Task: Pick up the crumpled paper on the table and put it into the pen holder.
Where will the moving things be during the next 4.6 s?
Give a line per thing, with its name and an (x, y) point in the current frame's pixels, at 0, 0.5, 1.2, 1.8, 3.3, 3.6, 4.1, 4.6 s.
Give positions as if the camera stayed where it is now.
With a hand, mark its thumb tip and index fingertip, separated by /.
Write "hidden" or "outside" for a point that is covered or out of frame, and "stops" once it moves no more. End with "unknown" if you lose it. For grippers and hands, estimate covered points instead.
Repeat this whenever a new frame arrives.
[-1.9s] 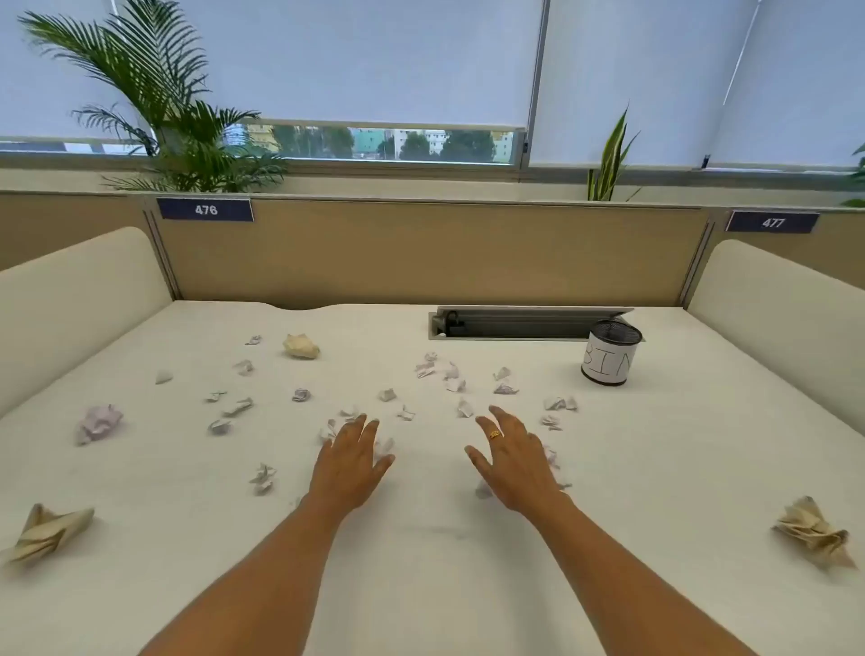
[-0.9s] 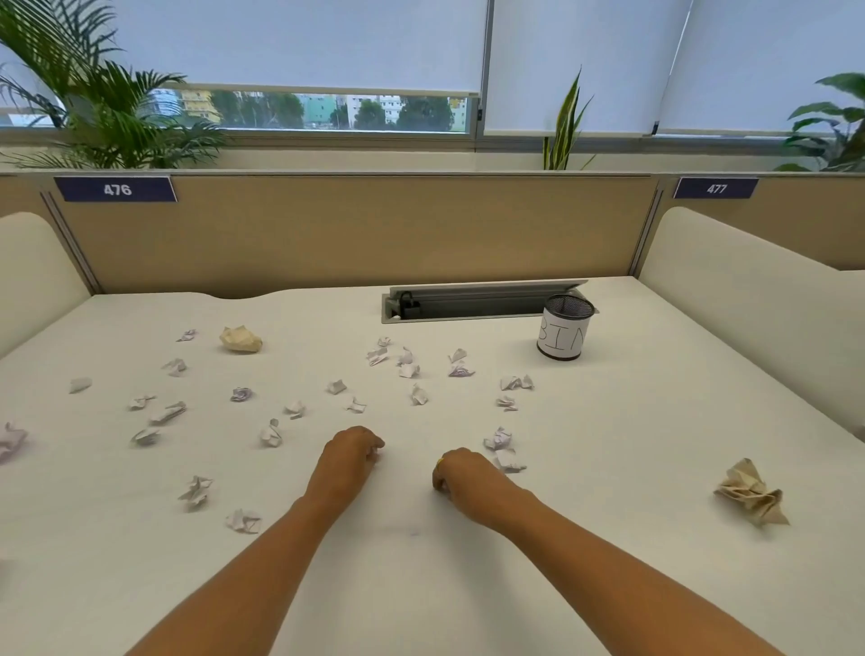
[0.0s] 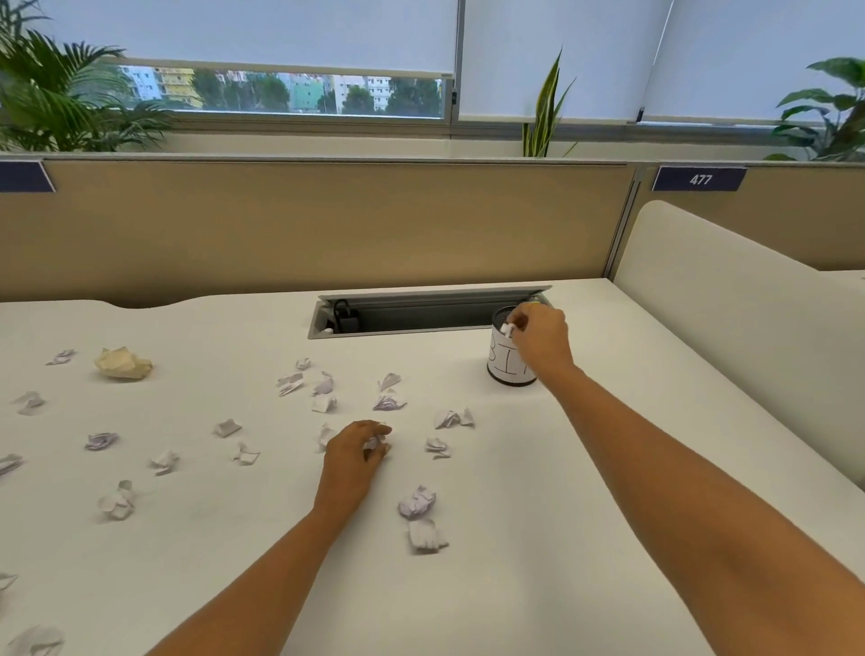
small crumpled white paper: (374, 441) (396, 419) (521, 323) hidden hidden hidden hidden hidden
bunch of crumpled white paper scraps: (450, 425) (450, 425) (450, 425) (450, 425) (511, 315) hidden hidden hidden
left hand: (379, 444)/(389, 432) (404, 419)/(409, 407) (526, 312)/(512, 286) (421, 387)/(431, 378) (405, 441)/(408, 431) (406, 430)/(409, 415) (405, 455)/(406, 443) (443, 549)/(448, 494)
right hand: (519, 325)/(510, 322) (540, 316)/(528, 302) (532, 418)/(517, 410) (480, 412)/(478, 402) (521, 310)/(517, 301) (524, 318)/(518, 310) (504, 437)/(503, 419) (508, 440)/(507, 420)

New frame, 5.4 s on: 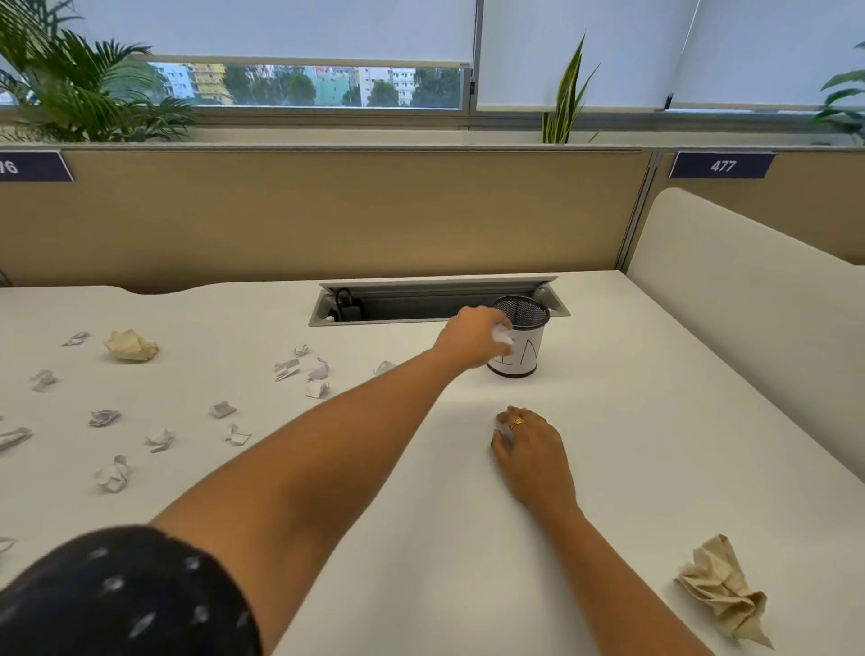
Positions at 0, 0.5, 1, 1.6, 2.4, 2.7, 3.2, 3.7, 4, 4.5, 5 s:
crumpled white-purple paper scraps: (384, 367) (384, 367) (384, 367) (384, 367) (360, 391) (373, 403) (443, 332) (506, 304) hidden hidden hidden
left hand: (513, 350)/(507, 326) (531, 309)/(505, 270) (469, 405)/(457, 381) (317, 441)/(284, 414) (323, 442)/(287, 418) (322, 442)/(288, 418) (321, 442)/(288, 419) (321, 444)/(289, 419) (320, 443)/(289, 419) (313, 442)/(283, 413) (321, 430)/(331, 379)
right hand: (501, 432)/(500, 416) (497, 432)/(498, 411) (500, 435)/(501, 414) (419, 429)/(413, 394) (368, 393)/(361, 375) (386, 401)/(372, 396) (454, 336)/(442, 335) (515, 307)/(508, 303) (504, 315)/(497, 305) (440, 397)/(436, 371) (440, 399)/(440, 383)

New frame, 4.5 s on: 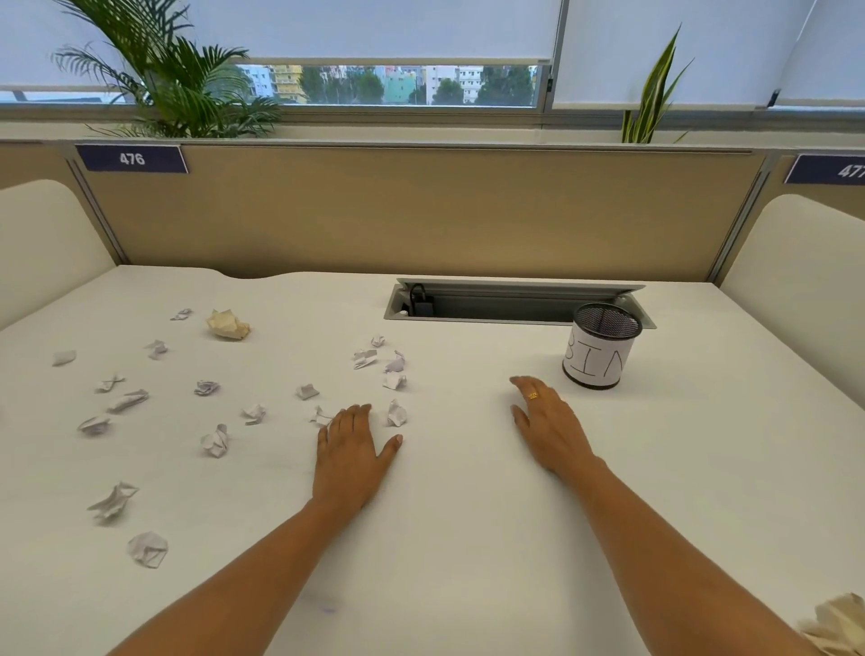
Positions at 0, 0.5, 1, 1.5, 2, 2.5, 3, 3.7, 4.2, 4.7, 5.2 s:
pair of small crumpled white papers: (395, 399) (395, 399) (404, 401) (432, 401) (586, 314) (608, 330) hidden hidden hidden hidden hidden
crumpled lilac-white paper: (395, 364) (395, 364) (395, 364) (395, 364) (395, 364) (395, 364) (395, 364) (395, 364) (444, 348) (500, 330) (564, 309)
folded white paper scrap: (365, 358) (365, 358) (365, 358) (365, 358) (365, 358) (365, 358) (365, 358) (365, 358) (370, 363) (395, 377) (425, 393)
left hand: (393, 431)/(364, 400) (399, 421)/(409, 372) (399, 410)/(411, 395) (420, 399)/(433, 402) (571, 316)/(577, 308) (601, 304)/(605, 292) (503, 361)/(506, 354) (359, 371)/(362, 353) (359, 365)/(374, 351) (383, 367)/(395, 364) (420, 388)/(428, 377)
right hand: (519, 401)/(515, 374) (518, 403)/(517, 387) (517, 402)/(517, 389) (521, 403)/(520, 392) (521, 403)/(519, 388) (519, 402)/(516, 390) (521, 403)/(518, 390) (427, 389)/(423, 366) (392, 373)/(387, 354) (427, 392)/(426, 379) (565, 307)/(565, 298)

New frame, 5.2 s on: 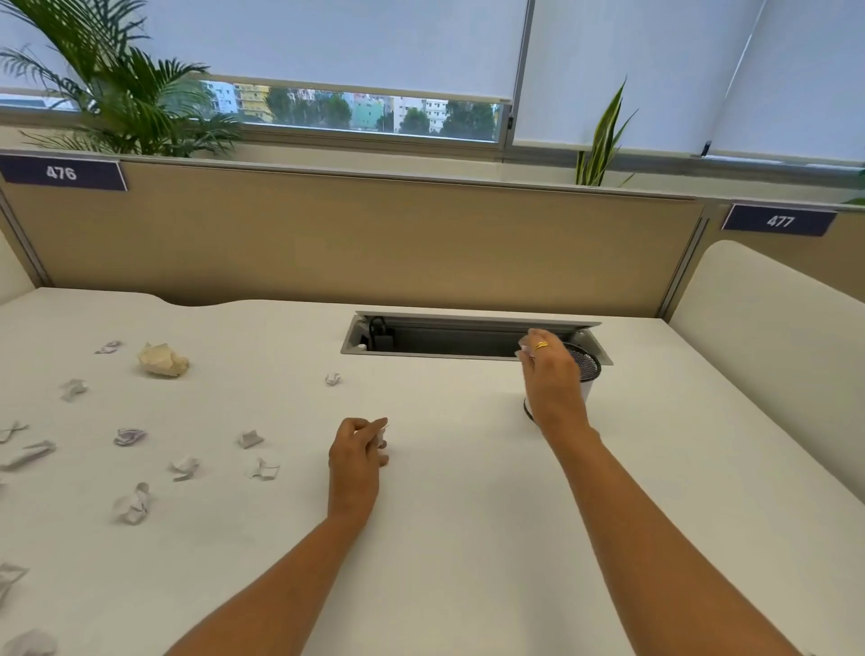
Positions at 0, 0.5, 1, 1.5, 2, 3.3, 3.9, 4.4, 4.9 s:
folded white paper scrap: (380, 440) (385, 447) (445, 405) (559, 366) hidden hidden hidden hidden hidden
pair of small white paper scraps: (257, 454) (257, 454) (257, 454) (257, 454) (257, 454) hidden (274, 450) hidden hidden
left hand: (375, 434)/(384, 421) (383, 447)/(385, 450) (439, 405)/(444, 395) (546, 352)/(548, 335) (441, 438)/(457, 426) (267, 463)/(263, 430) (249, 457)/(264, 436) (283, 452)/(299, 436) (314, 454)/(327, 450)
right hand: (524, 350)/(524, 339) (533, 369)/(532, 359) (500, 436)/(492, 436) (499, 466)/(496, 460) (500, 443)/(490, 432) (334, 394)/(316, 373) (353, 415)/(335, 412) (384, 453)/(370, 449) (473, 428)/(458, 423)

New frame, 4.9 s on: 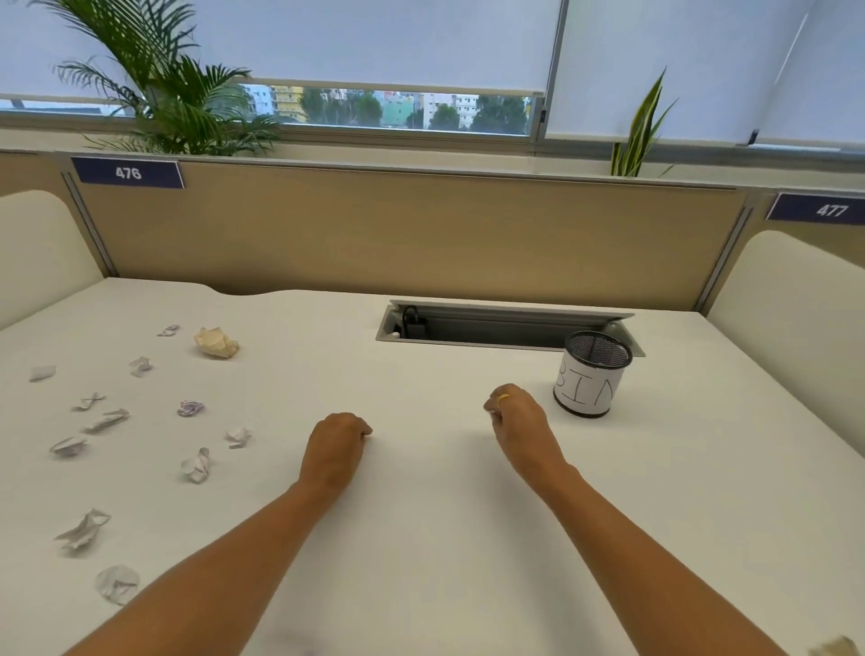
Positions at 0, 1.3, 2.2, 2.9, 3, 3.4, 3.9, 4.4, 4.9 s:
pair of crumpled white papers: (215, 453) (215, 453) (215, 453) (215, 453) (215, 453) (215, 453) (215, 453) (208, 461) (193, 484)
left hand: (353, 429)/(364, 426) (594, 328)/(597, 325) (599, 341)/(605, 331) (358, 530)/(368, 501) (319, 548)/(328, 517) (173, 569)/(147, 518) (109, 556)/(95, 504) (79, 556)/(97, 522) (62, 557)/(89, 533)
right hand: (503, 410)/(488, 405) (582, 438)/(579, 434) (580, 442)/(578, 439) (489, 476)/(490, 452) (460, 484)/(460, 458) (325, 517)/(331, 493) (178, 552)/(202, 490) (185, 477)/(206, 430) (211, 486)/(200, 481)

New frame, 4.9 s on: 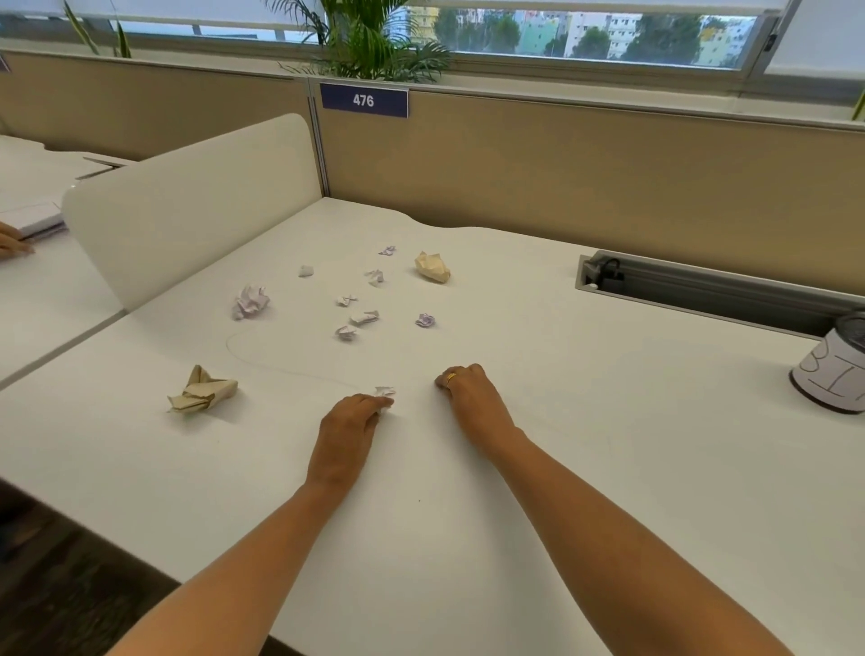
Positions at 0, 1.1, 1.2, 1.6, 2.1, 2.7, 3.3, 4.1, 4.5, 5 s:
pair of crumpled white papers: (442, 383) (778, 406) (815, 390) outside outside hidden hidden hidden hidden hidden
round crumpled white paper: hidden (676, 377) (702, 370) (697, 371) (752, 348) outside hidden hidden hidden hidden
left hand: (371, 413)/(385, 401) (697, 378)/(696, 366) (722, 370)/(723, 360) (724, 368)/(723, 359) (780, 343)/(776, 334) outside outside (552, 395)/(546, 370) (435, 389)/(417, 357) (357, 358)/(346, 323)
right hand: (459, 388)/(444, 382) (796, 408)/(771, 404) (832, 390)/(807, 387) outside outside outside outside (766, 453)/(759, 436) (601, 413)/(598, 392) (468, 362)/(457, 338)

